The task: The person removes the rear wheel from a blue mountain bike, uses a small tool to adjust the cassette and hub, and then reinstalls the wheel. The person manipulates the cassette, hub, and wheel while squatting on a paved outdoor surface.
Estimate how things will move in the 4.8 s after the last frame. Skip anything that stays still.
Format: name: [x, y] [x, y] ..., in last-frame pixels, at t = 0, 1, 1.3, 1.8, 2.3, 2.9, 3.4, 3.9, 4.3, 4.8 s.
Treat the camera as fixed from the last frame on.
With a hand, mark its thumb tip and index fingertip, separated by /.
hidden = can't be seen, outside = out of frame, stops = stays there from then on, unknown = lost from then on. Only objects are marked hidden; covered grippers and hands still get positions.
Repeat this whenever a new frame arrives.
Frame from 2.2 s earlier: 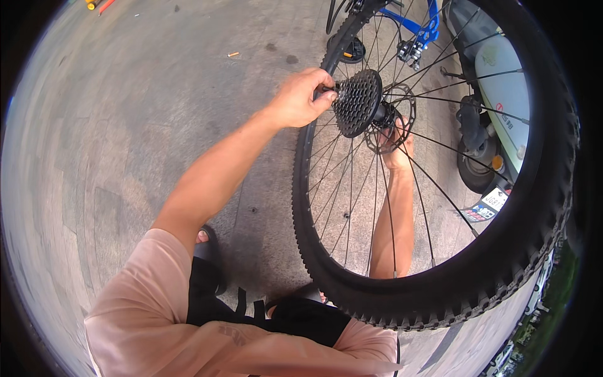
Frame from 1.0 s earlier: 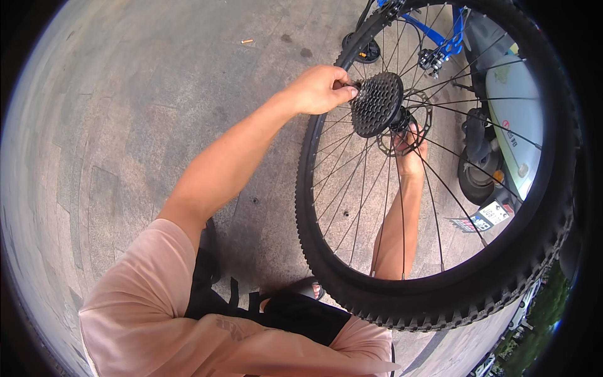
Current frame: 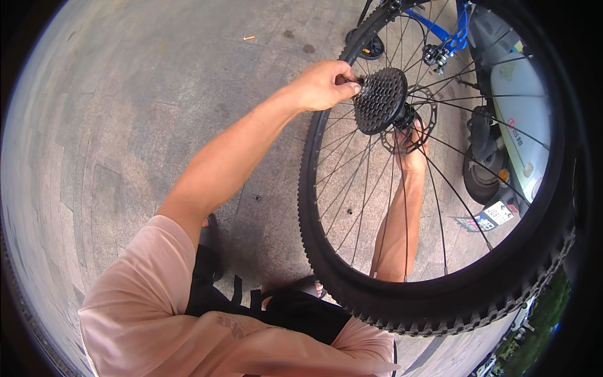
bicycle rear wheel with cassette: [402, 113] [403, 113] [402, 114] [403, 114] [392, 110] [383, 108] [376, 100] stops
left hand: [359, 91]/[351, 87] [366, 90]/[357, 93] [365, 90]/[357, 90] [362, 81]/[353, 84] [365, 78]/[357, 83] [365, 87]/[356, 90] [360, 94]/[349, 92] [362, 97]/[358, 94] [364, 95]/[358, 92] [366, 101]/[360, 96]

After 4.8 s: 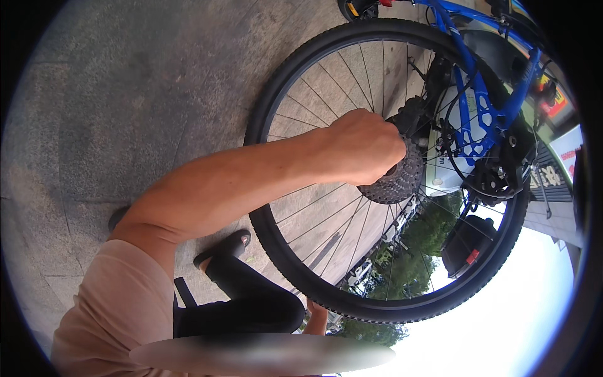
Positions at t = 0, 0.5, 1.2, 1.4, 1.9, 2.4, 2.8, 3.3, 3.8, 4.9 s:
bicycle rear wheel with cassette: [392, 172] [388, 171] [391, 176] [394, 183] [384, 148] [379, 140] [378, 139] [376, 141] [374, 127] [371, 116]
left hand: [378, 163]/[375, 152] [377, 154]/[375, 154] [373, 159]/[374, 150] [375, 158]/[376, 150] [368, 131]/[360, 122] [374, 130]/[357, 125] [376, 129]/[360, 127] [368, 117]/[359, 117] [372, 111]/[362, 109] [389, 135]/[377, 136]
right hand: [313, 285]/[312, 277] [311, 292]/[306, 288] [322, 267]/[317, 263] [343, 227]/[337, 222] [388, 150]/[380, 142] [385, 138]/[371, 137] [384, 136]/[370, 137] [384, 138]/[374, 141] [385, 138]/[372, 135] [379, 126]/[370, 125]

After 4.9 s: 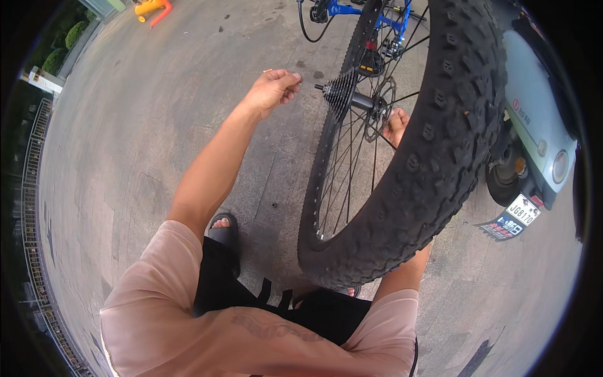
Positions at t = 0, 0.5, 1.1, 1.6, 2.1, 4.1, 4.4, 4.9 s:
left hand: [286, 76]/[286, 83] [309, 82]/[307, 90] [324, 88]/[317, 97] [326, 86]/[320, 98] [325, 86]/[319, 97] [304, 81]/[302, 89] [312, 85]/[308, 92] [309, 85]/[303, 99]
right hand: [381, 107]/[376, 112] [392, 109]/[387, 115] [393, 112]/[391, 117] [393, 111]/[388, 117] [394, 112]/[389, 117] [388, 108]/[379, 114] [385, 107]/[379, 120] [382, 106]/[377, 118]

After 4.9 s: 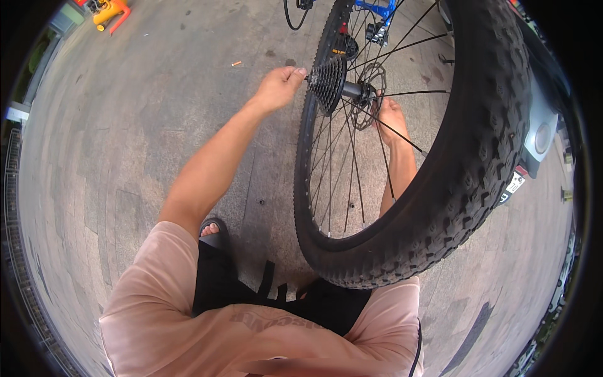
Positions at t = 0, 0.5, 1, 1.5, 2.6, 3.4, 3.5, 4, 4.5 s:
bicycle rear wheel with cassette: [353, 90] [352, 89] [352, 90] [352, 91] [371, 131] [377, 99] [379, 99] [377, 98] [375, 95]
left hand: [305, 72]/[299, 86] [304, 76]/[301, 81] [308, 73]/[302, 82] [309, 73]/[303, 85] [294, 62]/[295, 76] [290, 67]/[285, 76] [290, 69]/[285, 75] [290, 64]/[283, 78] [294, 67]/[288, 79]
right hand: [379, 92]/[375, 104] [380, 94]/[374, 97] [382, 94]/[374, 101] [382, 92]/[373, 101] [371, 93]/[369, 99] [363, 88]/[359, 96] [364, 89]/[360, 95] [366, 87]/[362, 103] [366, 89]/[363, 102]

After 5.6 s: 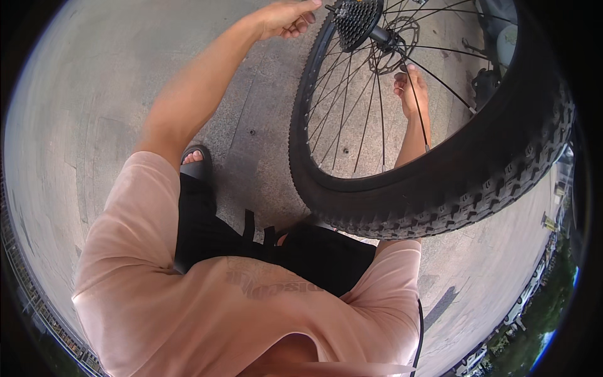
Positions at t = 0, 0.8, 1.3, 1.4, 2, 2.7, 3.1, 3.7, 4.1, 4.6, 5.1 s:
bicycle rear wheel with cassette: [382, 38] [382, 38] [382, 38] [382, 38] [396, 10] outside outside outside outside outside outside
left hand: [322, 12]/[311, 26] [222, 110]/[217, 101] [224, 85]/[219, 82] [212, 94]/[208, 93] [137, 168]/[138, 173] outside outside outside outside outside outside
right hand: [409, 65]/[398, 69] [367, 143]/[370, 139] [405, 150]/[415, 149] [419, 133]/[416, 132] [473, 62]/[484, 59] unknown

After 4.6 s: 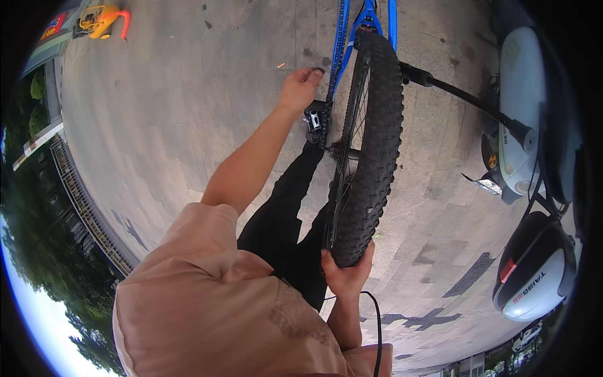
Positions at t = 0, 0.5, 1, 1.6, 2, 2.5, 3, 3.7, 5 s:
bicycle chain: [334, 66] [332, 91] [332, 97] [344, 107] [322, 89] [330, 89] [329, 98] stops
left hand: [320, 73]/[323, 73] [330, 83]/[335, 84] [337, 93]/[337, 93] [350, 103]/[348, 98] [323, 97]/[321, 94] [330, 87]/[328, 83] [315, 76]/[312, 77] [286, 129]/[319, 136] [295, 143]/[306, 137]
right hand: [324, 251]/[360, 228] [335, 251]/[364, 230] [331, 253]/[365, 229] [337, 251]/[368, 230] [336, 250]/[365, 230] [335, 248]/[363, 228] [333, 250]/[368, 225] [333, 248]/[368, 222] [333, 232]/[366, 209]

